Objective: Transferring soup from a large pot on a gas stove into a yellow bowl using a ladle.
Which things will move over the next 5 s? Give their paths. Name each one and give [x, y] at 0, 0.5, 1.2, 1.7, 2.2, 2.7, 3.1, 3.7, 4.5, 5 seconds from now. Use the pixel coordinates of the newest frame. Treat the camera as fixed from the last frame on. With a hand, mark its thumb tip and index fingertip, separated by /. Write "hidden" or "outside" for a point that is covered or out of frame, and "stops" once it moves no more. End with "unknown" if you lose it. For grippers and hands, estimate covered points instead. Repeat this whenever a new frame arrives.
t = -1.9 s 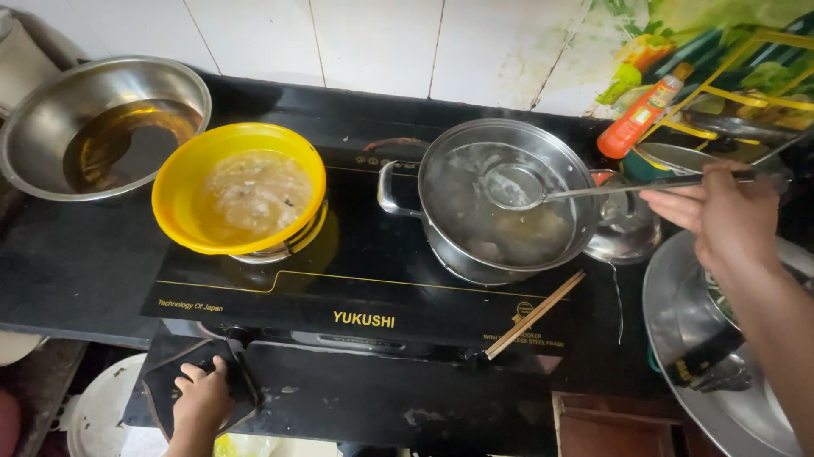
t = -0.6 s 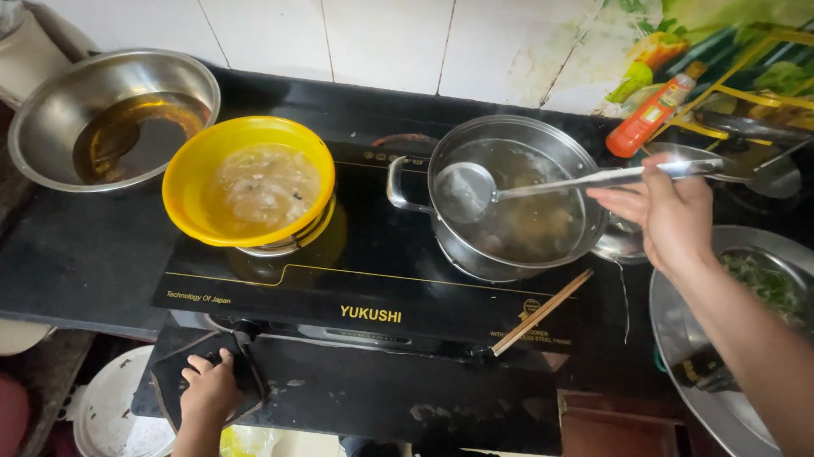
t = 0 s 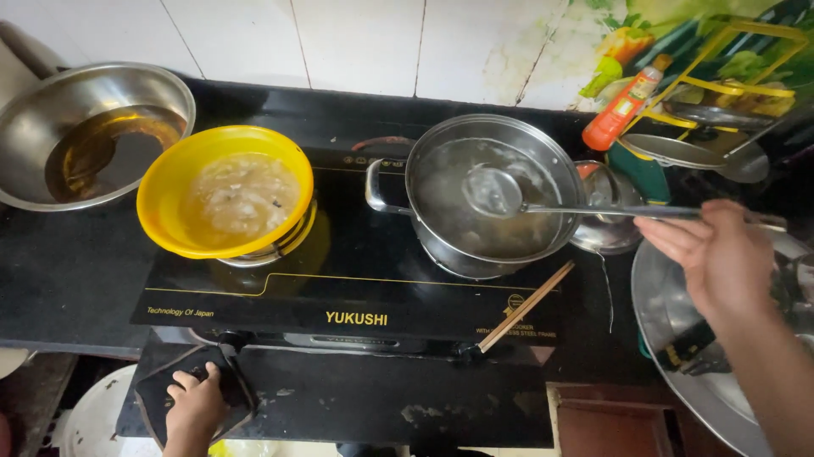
long-handled metal skimmer ladle: [604, 211] [614, 230] [620, 217] [618, 195] [590, 165] [550, 152] [539, 163] [601, 165] [613, 134] [596, 169]
left hand: [224, 396]/[210, 362] [224, 397]/[209, 364] [228, 403]/[209, 363] [214, 394]/[208, 365] [207, 394]/[208, 367] [212, 393]/[210, 367] [213, 393]/[209, 366] [228, 394]/[210, 357] [220, 395]/[210, 360] [229, 399]/[210, 359]
right hand: [703, 211]/[703, 210] [712, 245]/[704, 259] [706, 218]/[660, 237] [705, 182]/[650, 206] [674, 136]/[640, 167] [628, 121]/[621, 122] [611, 132]/[623, 163] [698, 132]/[690, 143] [693, 72]/[731, 67] [663, 98]/[663, 108]

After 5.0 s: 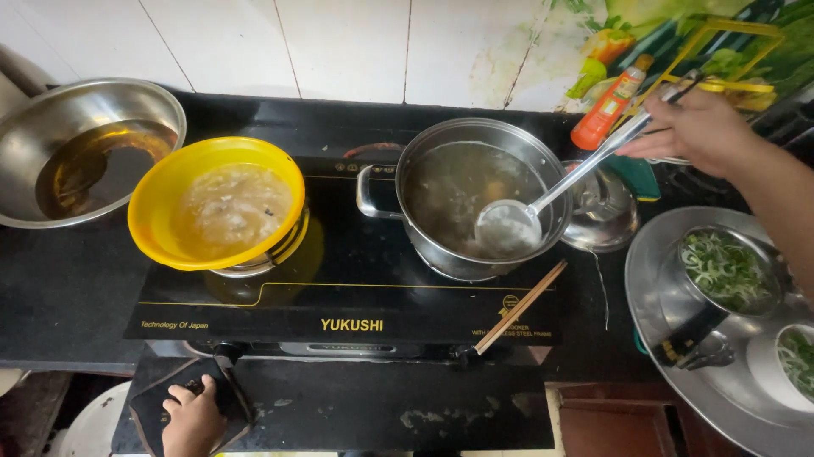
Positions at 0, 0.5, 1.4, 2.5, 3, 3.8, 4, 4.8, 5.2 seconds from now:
long-handled metal skimmer ladle: [582, 169] [578, 170] [572, 175] [501, 146] [256, 234] [229, 245] [185, 223] [247, 242] [215, 226]
left hand: [225, 413]/[205, 373] [228, 412]/[206, 377] [227, 413]/[207, 375] [214, 402]/[212, 375] [208, 426]/[201, 383] [202, 435]/[194, 389] stops
right hand: [643, 97]/[645, 107] [652, 105]/[669, 120] [652, 157]/[657, 158] [572, 166]/[550, 160] [312, 224]/[310, 224] [283, 252]/[276, 263] [267, 275]/[261, 298] [301, 240]/[299, 246] [282, 288]/[275, 307]

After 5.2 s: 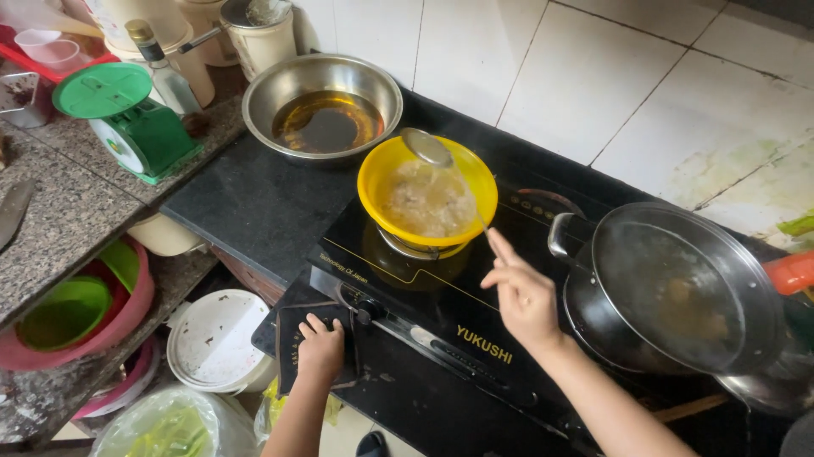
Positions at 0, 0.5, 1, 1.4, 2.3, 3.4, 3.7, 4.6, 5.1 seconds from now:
long-handled metal skimmer ladle: [468, 201] [467, 226] [514, 225] [715, 289] outside [768, 333] [771, 333] outside [777, 306]
left hand: [327, 357]/[334, 320] [325, 353]/[335, 320] [324, 341]/[331, 323] [327, 346]/[328, 321] [328, 351]/[330, 322] [327, 358]/[326, 319] [325, 354]/[326, 322] [324, 354]/[326, 321] [330, 358]/[329, 319]
right hand: [494, 274]/[484, 287] [492, 287]/[484, 303] [566, 282]/[562, 295] [813, 371]/outside outside outside outside outside outside

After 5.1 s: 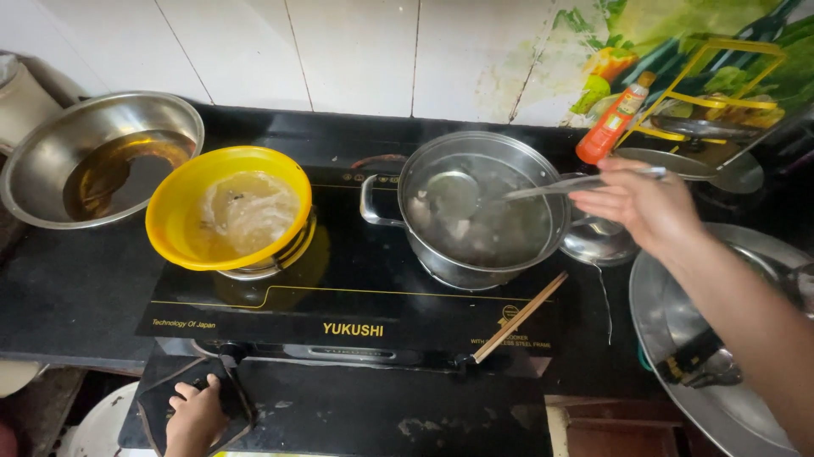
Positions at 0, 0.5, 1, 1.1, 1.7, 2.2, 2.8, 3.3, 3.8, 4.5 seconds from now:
long-handled metal skimmer ladle: [534, 192] [548, 190] [531, 211] [534, 212] [555, 211] [575, 209] [438, 181] [220, 228] [379, 191] [574, 211]
left hand: [227, 412]/[211, 375] [214, 407]/[209, 376] [231, 410]/[211, 374] [223, 406]/[211, 374] [210, 397]/[211, 376] [210, 398]/[212, 375] [210, 402]/[214, 375] [208, 411]/[208, 379] [212, 400]/[212, 375] [207, 408]/[208, 381]
right hand: [603, 176]/[598, 167] [617, 189]/[612, 186] [588, 207]/[579, 203] [599, 206]/[594, 197] [641, 213]/[646, 200] [666, 216]/[672, 207] [499, 186]/[503, 173] [283, 261]/[261, 274] [446, 201]/[449, 194] [633, 262]/[623, 264]

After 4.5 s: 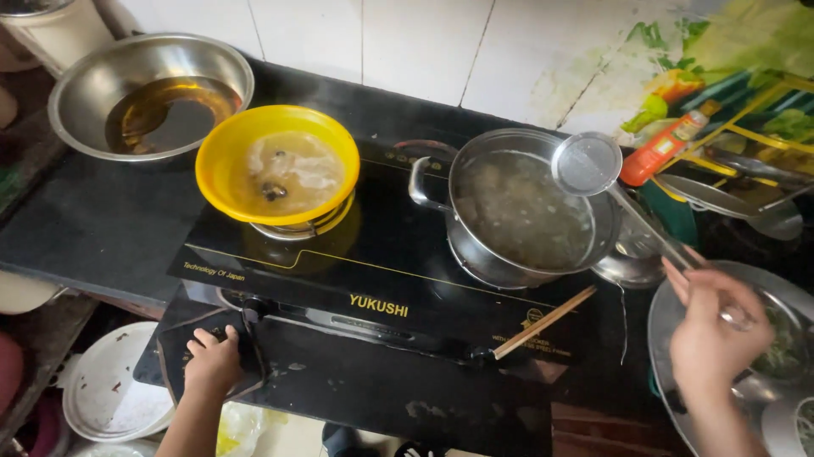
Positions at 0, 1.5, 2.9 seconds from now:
long-handled metal skimmer ladle: [642, 222] [590, 258] [638, 265]
left hand: [226, 356]/[229, 330] [234, 362]/[228, 330] [246, 373]/[229, 334]
right hand: [697, 282]/[688, 282] [673, 314]/[684, 309] [719, 308]/[724, 296]

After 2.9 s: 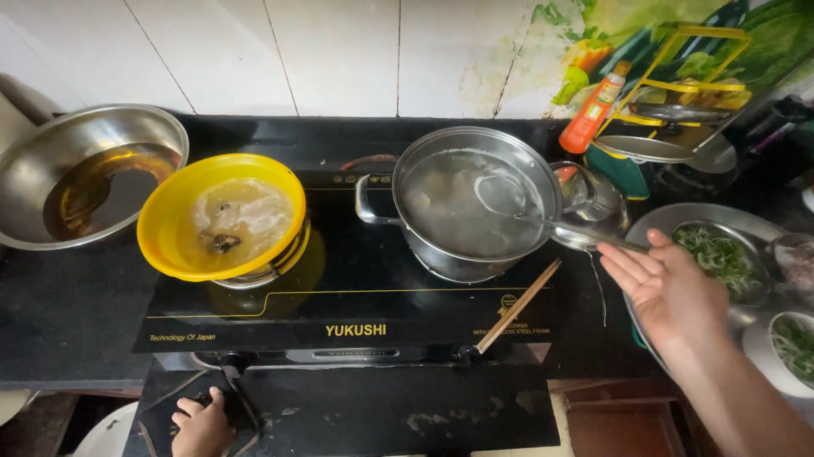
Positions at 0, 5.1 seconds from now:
long-handled metal skimmer ladle: [572, 230] [503, 189]
right hand: [649, 253]/[651, 240] [538, 201]/[533, 187]

